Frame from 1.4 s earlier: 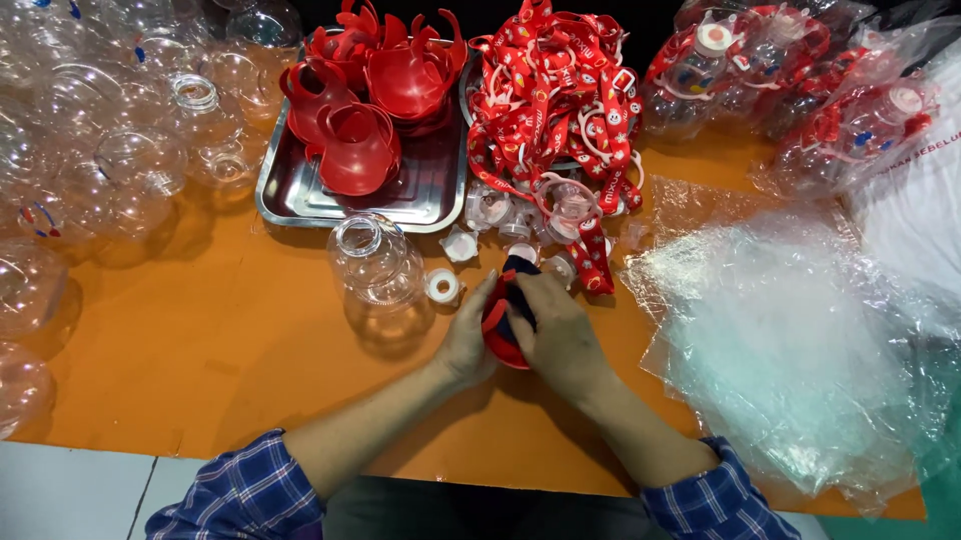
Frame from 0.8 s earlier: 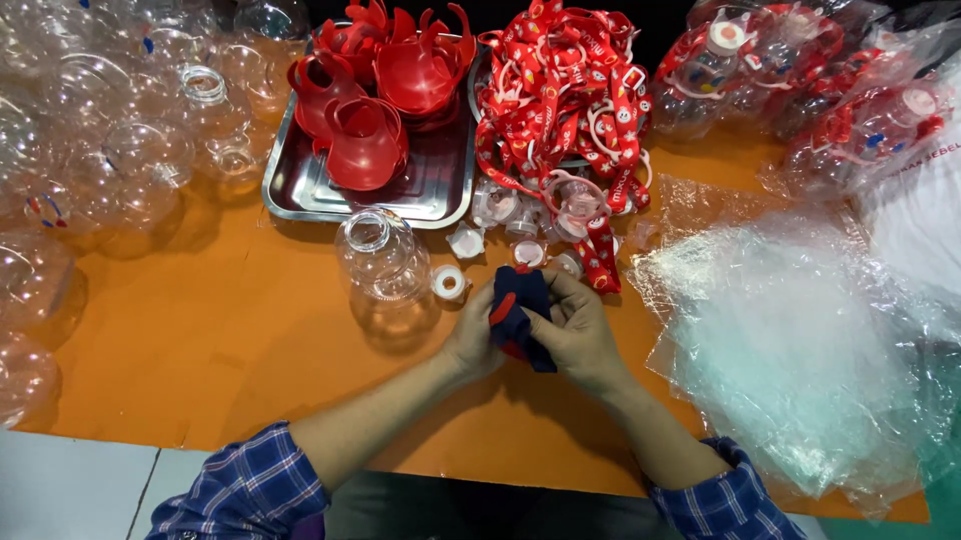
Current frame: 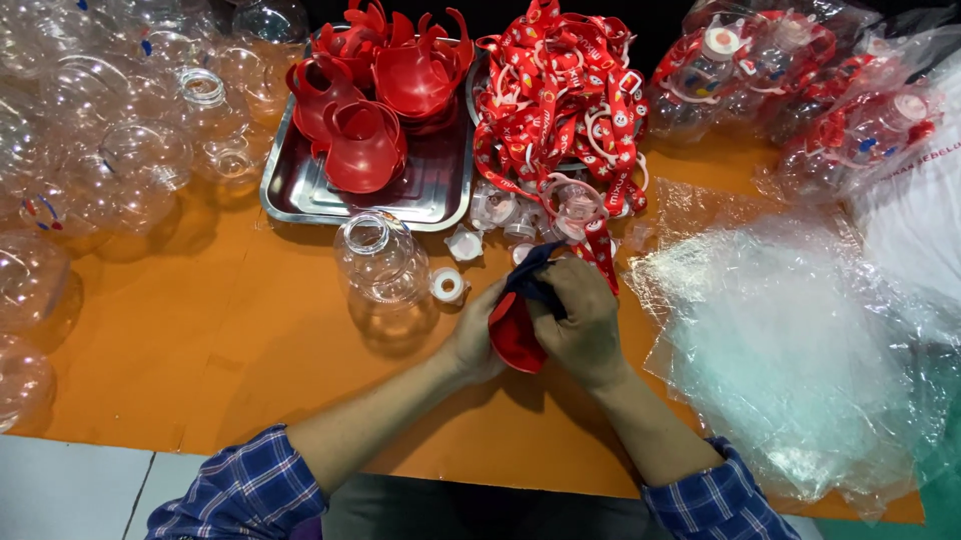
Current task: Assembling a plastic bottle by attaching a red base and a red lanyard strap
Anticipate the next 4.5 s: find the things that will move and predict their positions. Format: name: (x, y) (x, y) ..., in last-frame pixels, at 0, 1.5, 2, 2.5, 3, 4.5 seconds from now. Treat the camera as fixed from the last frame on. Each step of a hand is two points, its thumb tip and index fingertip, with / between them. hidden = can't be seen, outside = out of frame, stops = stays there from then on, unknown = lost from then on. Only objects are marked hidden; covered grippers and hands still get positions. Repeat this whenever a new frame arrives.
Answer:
red plastic base: (514, 333) (513, 339) (504, 327) (497, 305) (514, 338) (508, 335)
dark blue cloth: (535, 279) (532, 287) (510, 333) (499, 340) (529, 295) (526, 292)
left hand: (510, 271)/(540, 275) (507, 266)/(541, 280) (497, 268)/(541, 300) (508, 253)/(548, 296) (500, 267)/(544, 290) (497, 261)/(544, 299)
right hand: (530, 289)/(534, 279) (520, 296)/(531, 286) (511, 336)/(497, 327) (499, 337)/(490, 330) (528, 305)/(534, 288) (528, 325)/(527, 310)

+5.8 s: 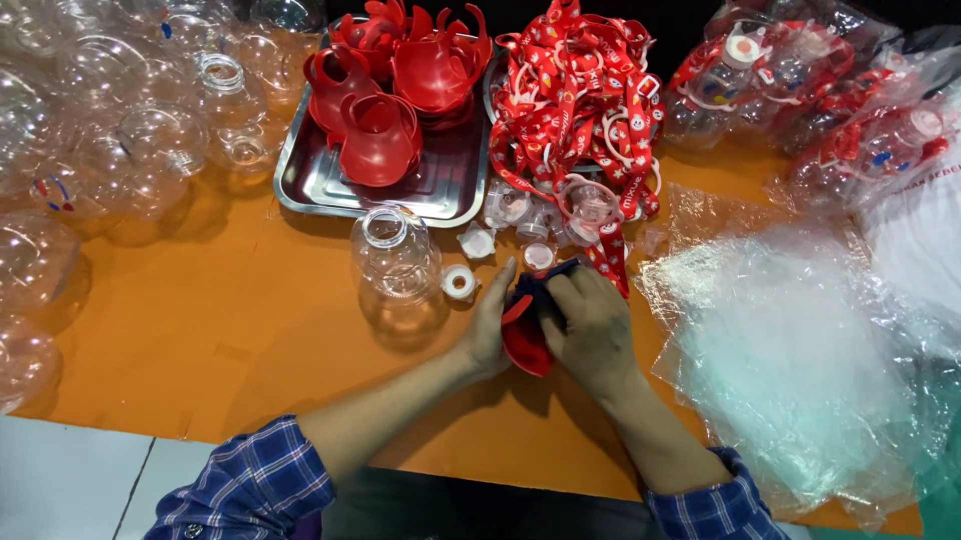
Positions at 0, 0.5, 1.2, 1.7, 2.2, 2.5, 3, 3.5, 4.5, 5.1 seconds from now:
red plastic base: (524, 334) (520, 310) (521, 320) (520, 328) (518, 318) (528, 324) (527, 310) (532, 307) (574, 306) (485, 341)
dark blue cloth: (542, 291) (534, 329) (530, 335) (529, 312) (524, 337) (563, 336) (562, 339) (545, 341) (592, 349) (592, 349)
clear plastic bottle: (396, 260) (396, 260) (396, 260) (396, 260) (396, 260) (396, 260) (396, 260) (396, 260) (396, 260) (411, 242)
left hand: (518, 255)/(563, 283) (525, 242)/(553, 291) (527, 250)/(558, 304) (518, 244)/(553, 283) (518, 252)/(550, 303) (523, 258)/(551, 294) (518, 268)/(534, 263) (513, 273)/(516, 282) (415, 251)/(360, 177) (450, 273)/(405, 207)
right hand: (542, 305)/(548, 291) (517, 346)/(515, 327) (525, 351)/(519, 333) (531, 333)/(532, 311) (529, 351)/(515, 328) (576, 362)/(571, 346) (571, 350)/(563, 312) (537, 359)/(541, 288) (632, 285)/(618, 280) (526, 308)/(510, 322)

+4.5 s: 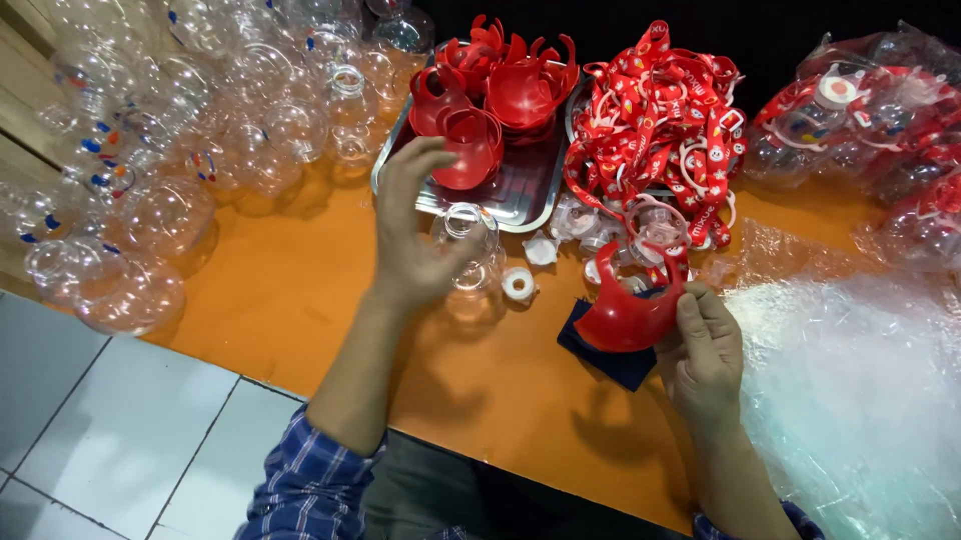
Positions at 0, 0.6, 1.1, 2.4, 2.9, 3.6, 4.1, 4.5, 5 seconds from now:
red plastic base: (628, 312) (537, 331) (510, 301) (533, 304) (555, 299) (562, 291) (547, 258) (554, 253) (563, 248)
clear plastic bottle: (467, 251) (481, 236) (498, 231) (516, 241) (550, 263) (541, 265) (547, 246) (556, 245) (565, 240)
left hand: (490, 230)/(454, 162) (515, 262)/(483, 199) (489, 224)/(491, 195) (519, 264)/(491, 189) (537, 286)/(529, 214) (518, 283)/(515, 215) (560, 306)/(524, 213) (557, 305)/(532, 215) (558, 299)/(535, 214)
right hand: (690, 298)/(675, 293) (581, 304)/(564, 316) (547, 285)/(535, 300) (571, 277)/(558, 293) (593, 264)/(580, 282) (529, 336)/(576, 247) (569, 288)/(579, 236) (589, 274)/(587, 231) (580, 282)/(602, 231)

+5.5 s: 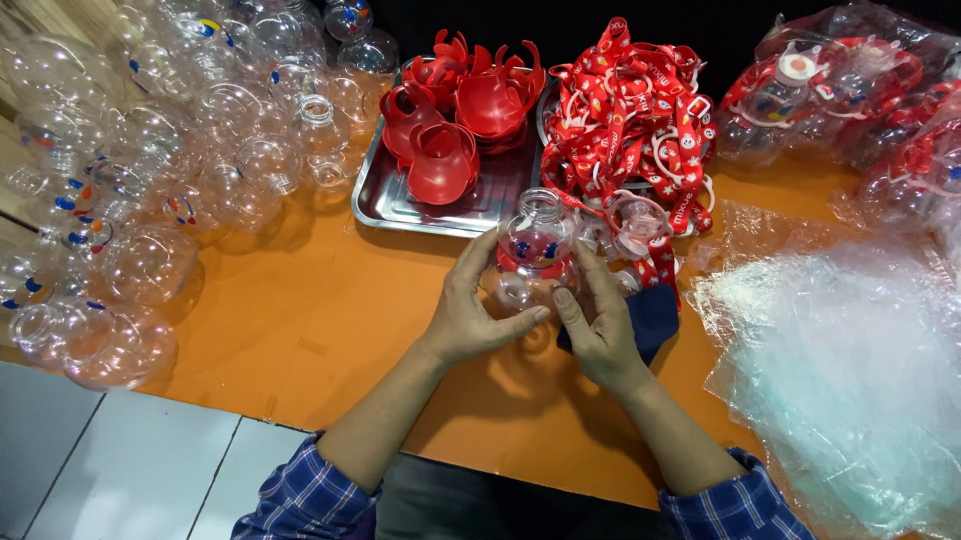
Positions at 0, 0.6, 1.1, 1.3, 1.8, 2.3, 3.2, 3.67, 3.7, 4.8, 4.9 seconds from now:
red plastic base: (535, 261) (466, 223) (499, 249) (518, 264) (521, 281) (510, 285) stops
clear plastic bottle: (535, 252) (464, 215) (499, 241) (518, 260) (509, 283) (511, 290) stops
white ring cap: (510, 289) (510, 292) (552, 286) (561, 292) (563, 297) stops
red lanyard with pink ring: (656, 252) (656, 252) (656, 252) (656, 252) (656, 252) (656, 252) (688, 113) (785, 237) (775, 264) (579, 367) (576, 363)
left hand: (545, 314)/(513, 224) (500, 267)/(438, 197) (524, 297)/(482, 220) (529, 317)/(497, 233) (513, 335)/(502, 240) (515, 346)/(498, 232) (464, 303)/(448, 232) (497, 306)/(502, 258) (519, 319)/(524, 261) (421, 333)/(434, 336) (399, 325)/(417, 324)
right hand: (563, 292)/(576, 240) (511, 322)/(508, 280) (555, 308)/(559, 291) (558, 310)/(565, 292) (561, 317)/(565, 273) (564, 298)/(560, 258) (731, 48)/(710, 67) (954, 35)/(866, 69) (909, 82)/(828, 110) (719, 404)/(725, 391) (723, 402)/(735, 401)

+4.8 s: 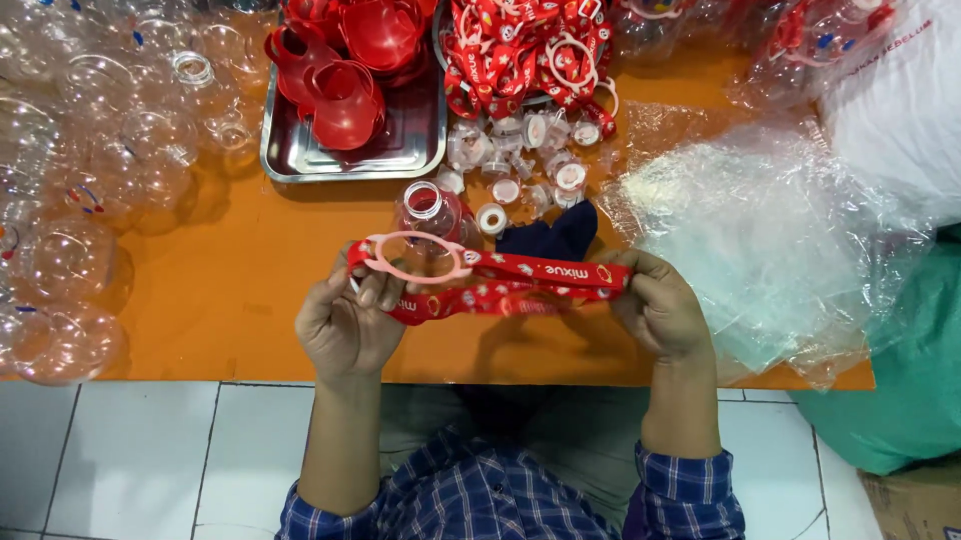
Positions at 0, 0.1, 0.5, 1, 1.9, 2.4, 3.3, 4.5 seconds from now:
red lanyard with pink ring: (488, 280) (486, 278) (475, 281) (440, 310) (506, 285) (494, 309) stops
left hand: (340, 277)/(352, 278) (320, 274)/(334, 270) (282, 276)/(293, 237) (420, 319)/(444, 274) (291, 275)/(302, 241) (341, 287)/(347, 282) (409, 322)/(401, 285) (450, 300)/(464, 301)
right hand: (616, 289)/(616, 277) (618, 287)/(626, 284) (631, 288)/(627, 282) (571, 311)/(559, 265) (736, 248)/(703, 279) (636, 280)/(638, 304) (575, 305)/(581, 304) (559, 300)/(588, 258)

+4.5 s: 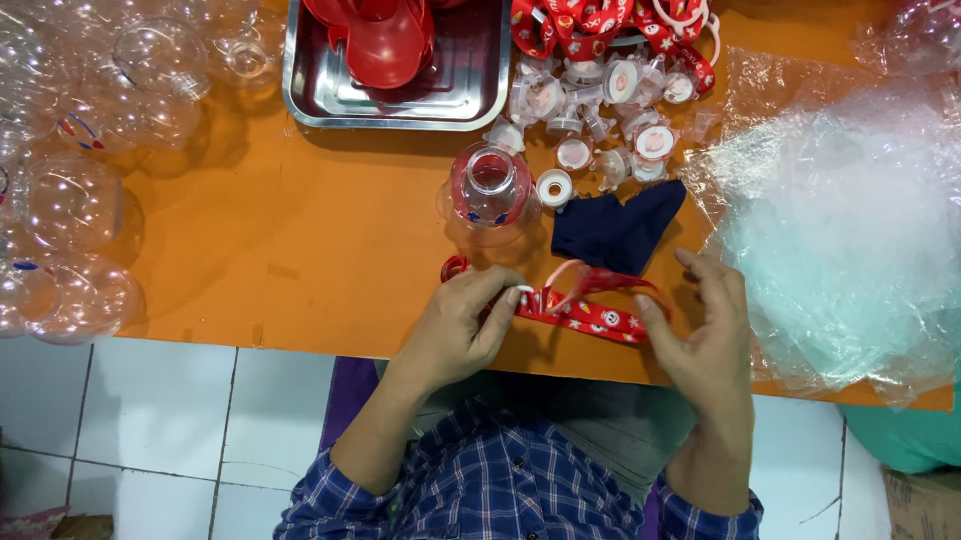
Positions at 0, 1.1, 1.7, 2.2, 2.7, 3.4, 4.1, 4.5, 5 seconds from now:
red lanyard with pink ring: (563, 301) (494, 280) (496, 289) (496, 311) (501, 310) (502, 307) (502, 308) (499, 307) (510, 302)
left hand: (518, 292)/(532, 293) (472, 233)/(467, 229) (468, 218)/(473, 230) (462, 181)/(462, 194) (447, 153)/(450, 173) (439, 164)/(442, 174) (431, 172)/(445, 182) (433, 173)/(444, 197) (415, 164)/(436, 176)
right hand: (638, 296)/(679, 250) (511, 224)/(502, 231) (501, 225)/(509, 234) (516, 184)/(524, 202) (540, 156)/(546, 183) (542, 165)/(547, 180) (542, 163)/(533, 190) (541, 169)/(533, 192) (542, 194)/(549, 204)

